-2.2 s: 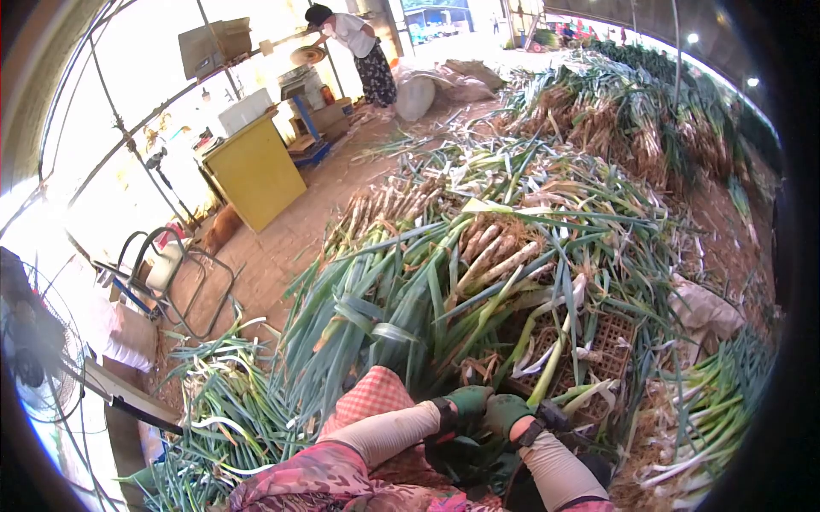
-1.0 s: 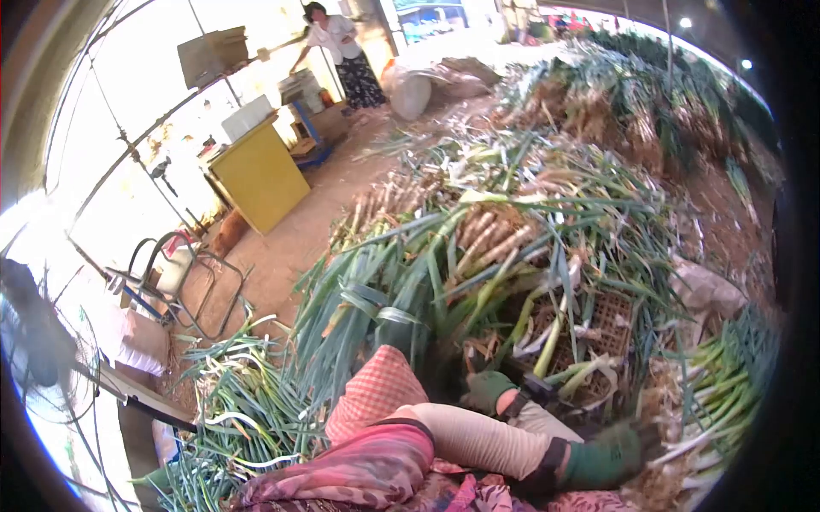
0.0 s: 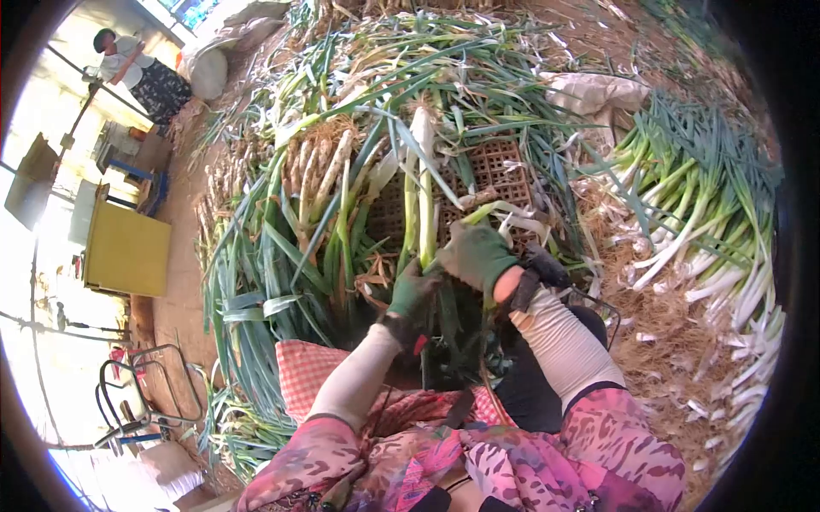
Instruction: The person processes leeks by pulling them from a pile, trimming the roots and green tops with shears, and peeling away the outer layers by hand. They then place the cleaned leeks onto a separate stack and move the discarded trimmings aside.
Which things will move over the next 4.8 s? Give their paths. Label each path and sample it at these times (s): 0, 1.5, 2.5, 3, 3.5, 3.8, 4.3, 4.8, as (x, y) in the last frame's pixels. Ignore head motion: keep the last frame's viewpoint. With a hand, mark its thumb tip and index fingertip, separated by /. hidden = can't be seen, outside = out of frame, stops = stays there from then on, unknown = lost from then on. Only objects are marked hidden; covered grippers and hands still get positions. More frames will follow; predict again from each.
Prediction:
thick leek with long white stalk: (427, 224) (500, 258) (254, 238) (242, 251) (313, 253) (282, 225) (422, 251) hidden
long green and white leek leaf: hidden hidden (340, 303) (372, 325) (458, 157) (579, 279) hidden hidden
withered yellowish leek skin: hidden (570, 29) (404, 33) hidden hidden hidden hidden hidden
left hand: (440, 270)/(436, 260) (476, 329)/(474, 314) (232, 224)/(248, 216) (197, 209)/(241, 183) (296, 233)/(318, 207) (288, 236)/(306, 221) (407, 274)/(415, 235) (229, 235)/(243, 201)
right hand: (444, 253)/(459, 239) (607, 0)/outside (439, 50)/(408, 25) (335, 312)/(343, 289) (540, 225)/(542, 212) (590, 236)/(587, 222) (431, 150)/(399, 137) unknown

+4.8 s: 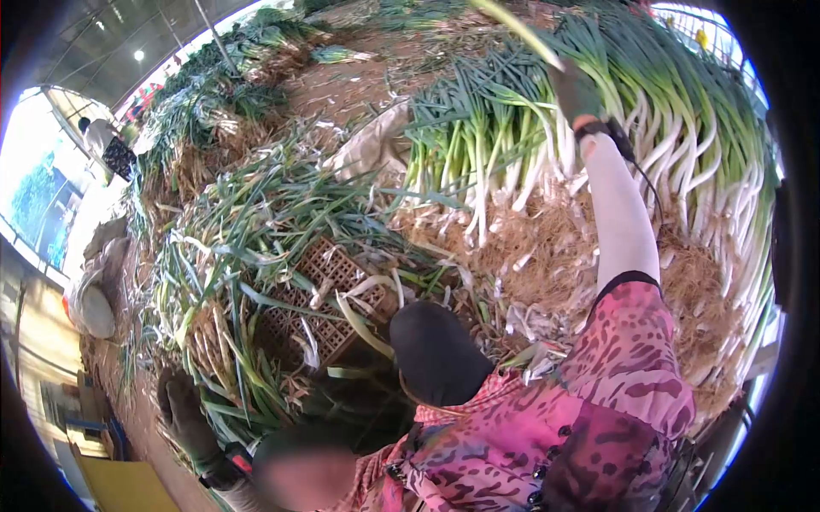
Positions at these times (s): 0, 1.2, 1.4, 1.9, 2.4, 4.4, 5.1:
thick leek with long white stalk: (525, 35) (563, 113) (564, 104) (564, 104) hidden hidden hidden
thin curved leek: hidden hidden hidden hidden (506, 4) (624, 43) (515, 137)
left hand: (171, 387)/(169, 370) (282, 391)/(289, 390) (284, 398)/(287, 397) (297, 387)/(304, 386) (298, 400)/(306, 404) (503, 92)/(514, 57) (399, 205)/(435, 217)
right hand: (551, 65)/(563, 60) (547, 150)/(553, 148) (525, 136)/(527, 134) (429, 157)/(422, 161) outside (643, 14)/(639, 11) (531, 218)/(524, 186)

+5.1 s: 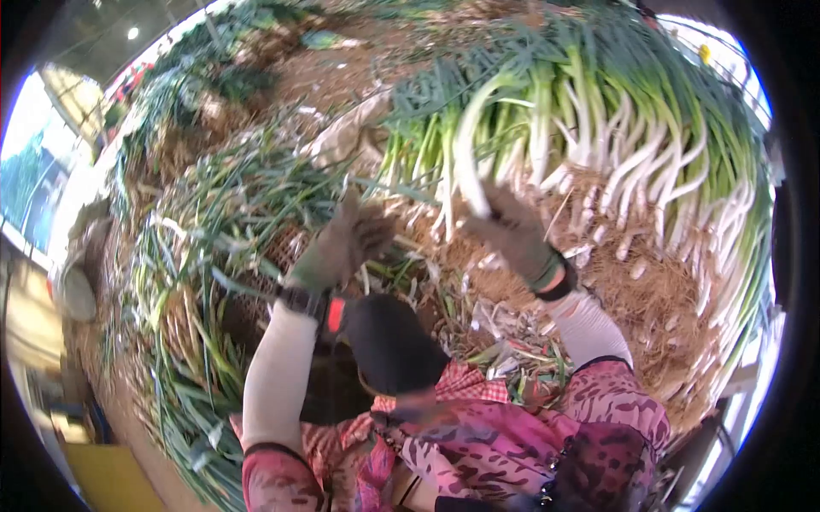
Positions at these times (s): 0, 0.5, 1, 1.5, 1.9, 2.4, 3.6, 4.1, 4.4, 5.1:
thin curved leek: (466, 134) (187, 329) outside hidden outside hidden hidden hidden hidden hidden
left hand: (343, 200)/(382, 213) (153, 323)/(162, 307) outside unknown
right hand: (477, 220)/(473, 187) (340, 344)/(327, 330) (304, 377)/(295, 373) (313, 375)/(311, 376) (313, 372)/(311, 370) (327, 391)/(321, 381) (312, 410)/(310, 401) (255, 415)/(253, 416) (267, 400)/(267, 400) (382, 348)/(384, 336)

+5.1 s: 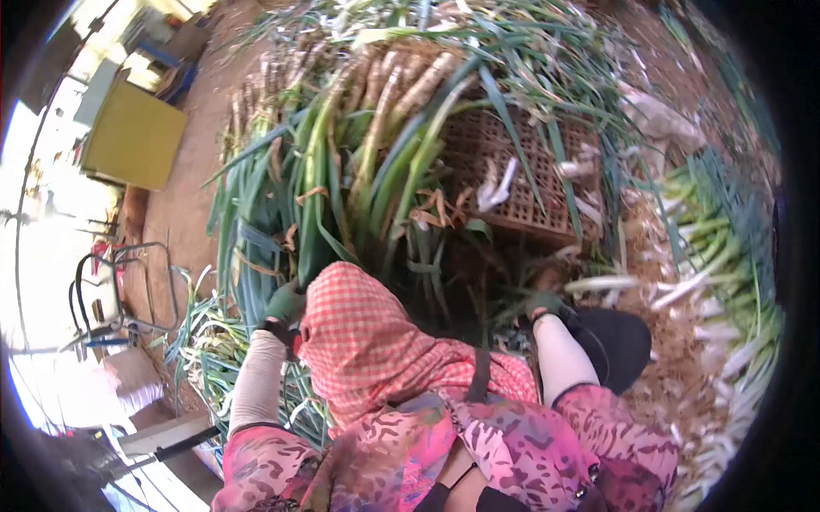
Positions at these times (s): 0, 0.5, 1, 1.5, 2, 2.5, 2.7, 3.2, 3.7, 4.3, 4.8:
metal peeling gun with orange hose: hidden (551, 290) (595, 271) (493, 195) (465, 176) (486, 161) (490, 162) (509, 163) (528, 160) (535, 217) (516, 257)
unpeeled leafy leek: (314, 160) (314, 160) (314, 160) (314, 160) (314, 160) (320, 136) (345, 132) (341, 127) (497, 66) (486, 178) (492, 199)
broad pale leek peel: (374, 36) (374, 36) (374, 36) (374, 36) (374, 36) (374, 36) (390, 25) outside outside (591, 133) (591, 133)
left hand: (315, 291)/(311, 278) (358, 253)/(353, 222) (492, 268)/(504, 253) (486, 249)/(496, 237) (332, 167)/(308, 149) (327, 152)/(315, 162) (347, 170)/(341, 172) (339, 162)/(332, 158) (478, 101)/(467, 80) (450, 225)/(442, 174) (483, 255)/(475, 241)
right hand: (532, 300)/(542, 293) (534, 304)/(541, 293) (585, 306)/(591, 291) (511, 208)/(527, 192) (462, 206)/(485, 190) (483, 203)/(502, 189) (488, 212)/(517, 167) (507, 206)/(532, 193) (519, 179)/(526, 176) (519, 235)/(526, 238) (510, 291)/(527, 280)

